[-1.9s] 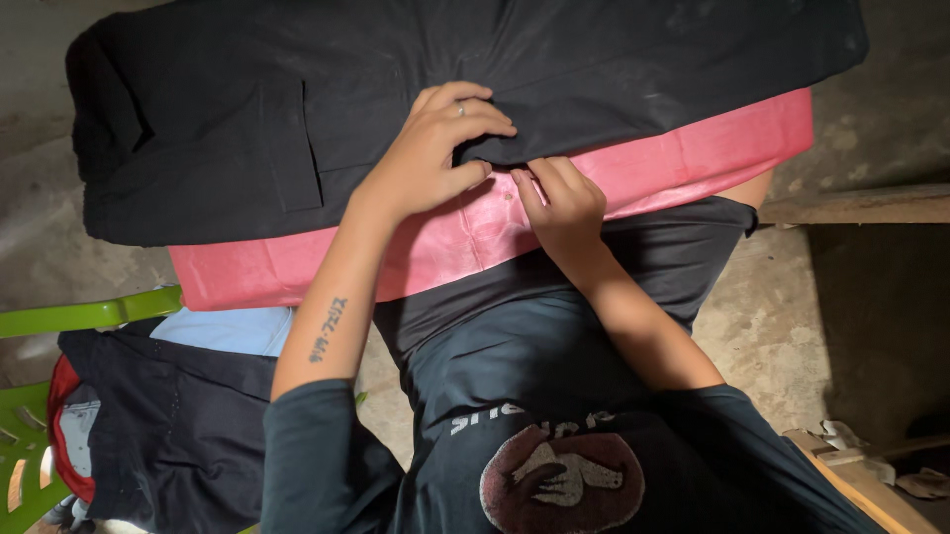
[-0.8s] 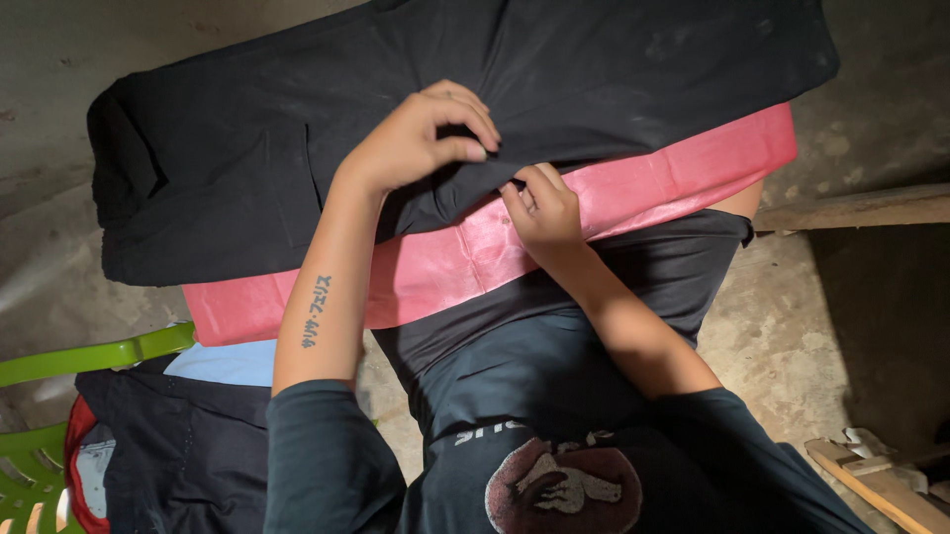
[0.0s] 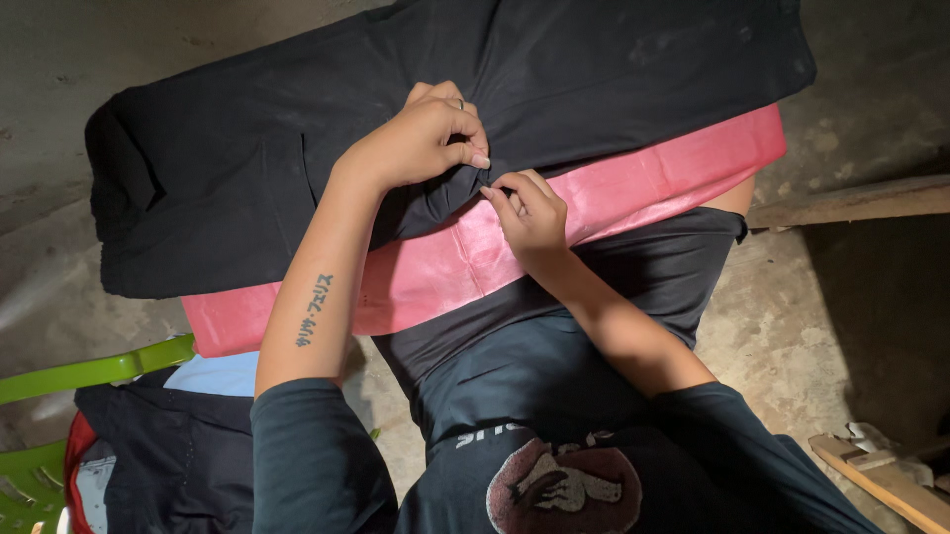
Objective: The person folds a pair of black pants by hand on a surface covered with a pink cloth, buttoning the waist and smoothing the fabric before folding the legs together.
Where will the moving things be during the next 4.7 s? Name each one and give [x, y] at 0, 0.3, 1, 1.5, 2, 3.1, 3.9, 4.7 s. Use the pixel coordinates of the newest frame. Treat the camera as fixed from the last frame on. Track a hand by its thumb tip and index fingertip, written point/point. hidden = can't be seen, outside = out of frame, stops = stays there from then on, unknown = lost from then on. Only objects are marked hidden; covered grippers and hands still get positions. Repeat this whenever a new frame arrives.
black cargo pants: [448, 108] [444, 109] [444, 108] [436, 105] [427, 94] [412, 124] [385, 121] [372, 134]
left hand: [482, 167]/[479, 159] [490, 168]/[479, 161] [487, 160]/[480, 156] [502, 168]/[493, 161] [516, 214]/[509, 168] [475, 231]/[453, 182] [459, 220]/[436, 236] [429, 231]/[414, 226]
right hand: [486, 189]/[498, 185] [499, 189]/[499, 183] [497, 182]/[496, 175] [501, 196]/[504, 185] [637, 138]/[634, 127] [772, 11]/outside [483, 162]/[487, 157] [421, 178]/[436, 179]

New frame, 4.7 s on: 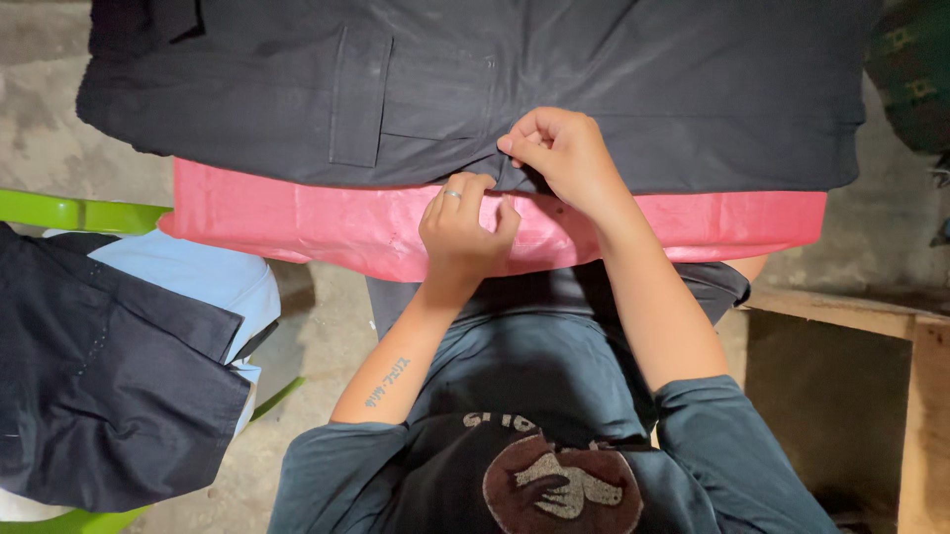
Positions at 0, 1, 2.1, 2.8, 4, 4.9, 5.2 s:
black cargo pants: [482, 77] [485, 75] [511, 79] [516, 86] [505, 84] [512, 78] [502, 83]
left hand: [500, 197]/[491, 186] [505, 189]/[489, 199] [495, 177]/[485, 188] [547, 204]/[531, 207] outside [147, 100]/[87, 99] [137, 140]/[55, 124]
right hand: [506, 143]/[515, 150] [512, 183]/[522, 170] [614, 201]/[613, 191] [575, 209]/[579, 202] [754, 61]/[813, 33] [842, 80]/[842, 104] [820, 106]/[837, 120]

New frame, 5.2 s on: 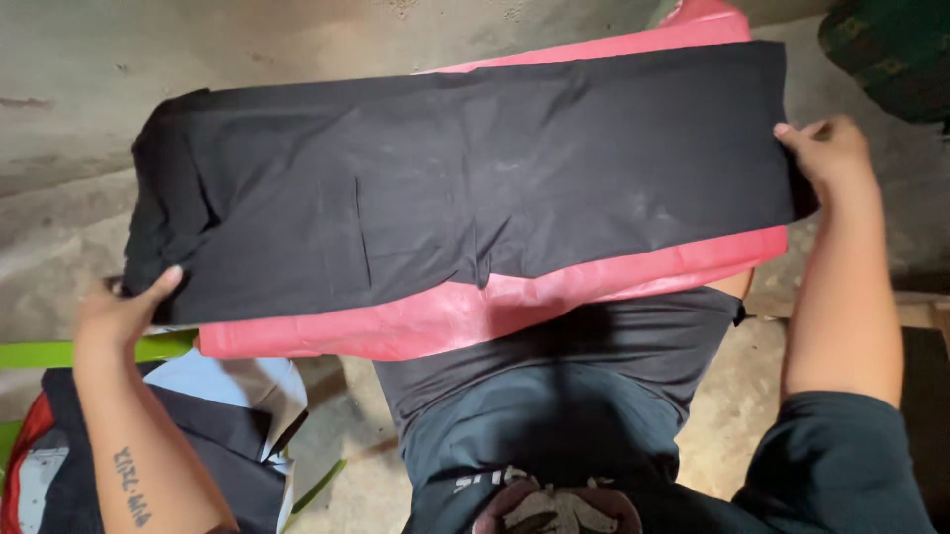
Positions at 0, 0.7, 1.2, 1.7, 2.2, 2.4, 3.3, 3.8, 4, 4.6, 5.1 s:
black cargo pants: [468, 175] [471, 189] [481, 173] [450, 197] [469, 195] [473, 194] [478, 179] [475, 183] [475, 183] [480, 190] [503, 191]
left hand: [176, 277]/[116, 276] [345, 115]/[340, 116] [340, 72]/[323, 76] [134, 142]/[138, 168] [171, 163]/[191, 195] [159, 162]/[128, 192] [314, 198]/[267, 143] [275, 157]/[242, 122] [279, 160]/[234, 120] [387, 300]/[366, 266] [355, 284]/[356, 283]
right hand: [785, 132]/[808, 141] [642, 94]/[658, 86] [654, 67]/[667, 60] [643, 82]/[673, 31] [647, 87]/[678, 39] [657, 82]/[682, 37] [638, 101]/[664, 67] [670, 162]/[721, 121] [673, 160]/[718, 124] [809, 227]/[799, 241] [857, 223]/[857, 233]

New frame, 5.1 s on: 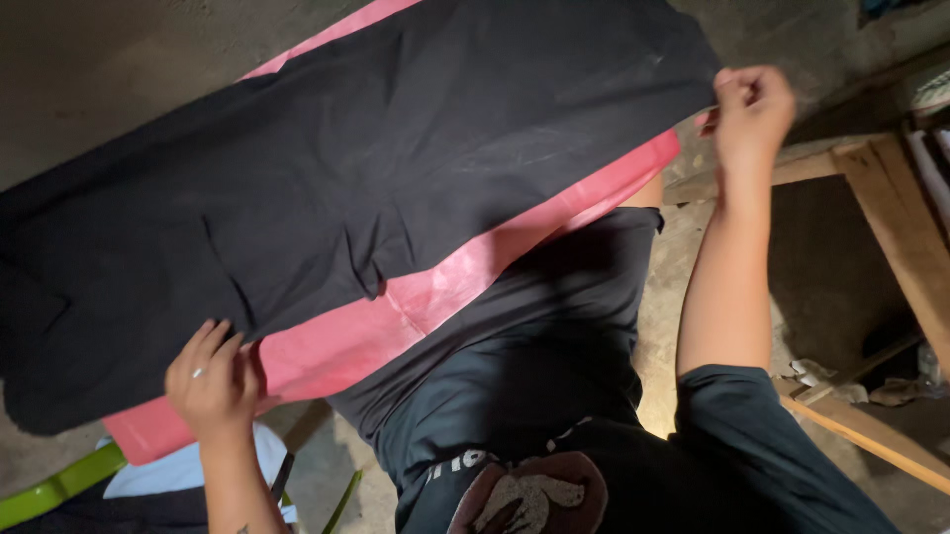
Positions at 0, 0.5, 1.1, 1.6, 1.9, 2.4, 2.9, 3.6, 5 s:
black cargo pants: [344, 181] [313, 170] [313, 177] [313, 177] [313, 177] [314, 175] [293, 187] [310, 180] [315, 180]
left hand: [238, 338]/[236, 339] [224, 258]/[163, 236] [256, 215]/[201, 181] [329, 162]/[289, 104] [339, 135]/[299, 81] [335, 134]/[294, 87] [356, 264]/[372, 255] [348, 237]/[363, 229] [372, 235]/[375, 235]
right hand: [722, 72]/[725, 83] [594, 57]/[633, 3] [454, 117]/[477, 50] [461, 110]/[496, 45] [471, 110]/[502, 50] [401, 261]/[393, 252] [412, 248]/[426, 251] [384, 245]/[388, 232] [400, 254]/[401, 248]

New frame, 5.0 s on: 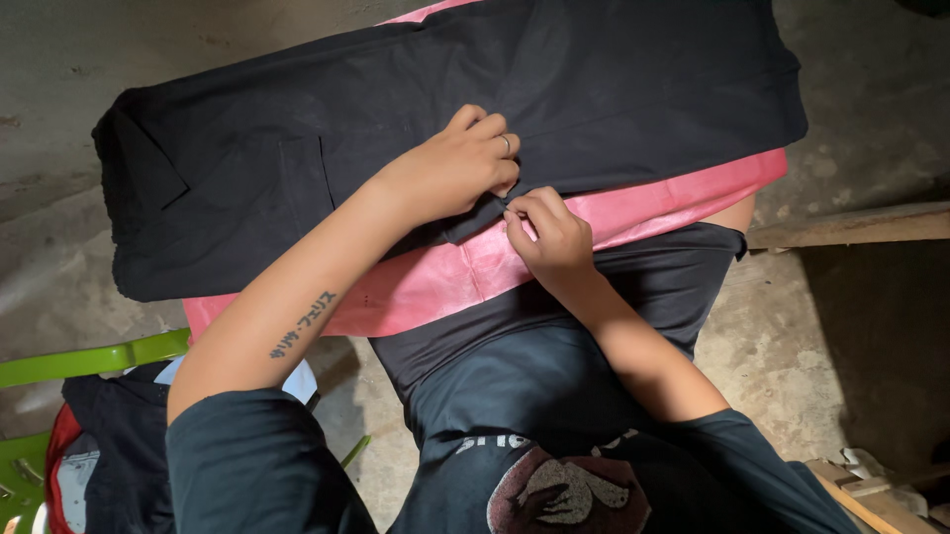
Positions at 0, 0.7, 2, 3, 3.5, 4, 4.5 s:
black cargo pants: [453, 126] [447, 123] [425, 125] [438, 125] stops
left hand: [492, 187]/[496, 188] [514, 199]/[511, 183] [487, 221]/[484, 208] [499, 184]/[501, 183] [504, 178]/[502, 178] [510, 210]/[507, 189] [510, 213]/[503, 193]

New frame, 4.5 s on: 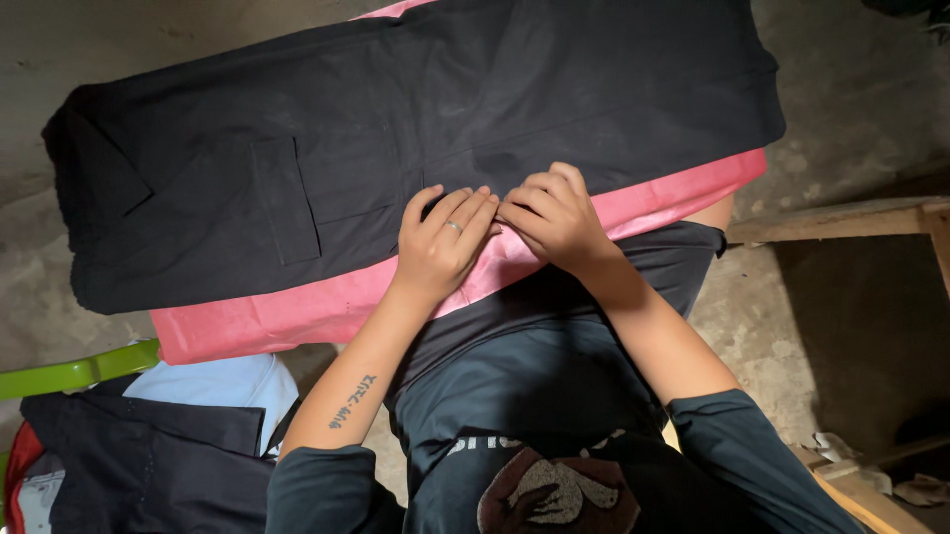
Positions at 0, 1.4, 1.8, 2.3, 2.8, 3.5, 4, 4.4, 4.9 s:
black cargo pants: [419, 133] [404, 137] [410, 135] [391, 135] [386, 139] [393, 140] [390, 141] [397, 139] [400, 134]
left hand: [498, 218]/[491, 199] [455, 262]/[449, 236] [426, 248]/[413, 238] [429, 237]/[423, 235] [423, 240]/[426, 238] [442, 244]/[431, 244] stops
right hand: [505, 214]/[500, 205] [800, 114]/[840, 75] [518, 236]/[519, 225] [456, 231]/[449, 221] [447, 233]/[441, 226] [456, 235]/[455, 229] [446, 242]/[447, 233] [455, 237]/[455, 234] [447, 245]/[446, 233]

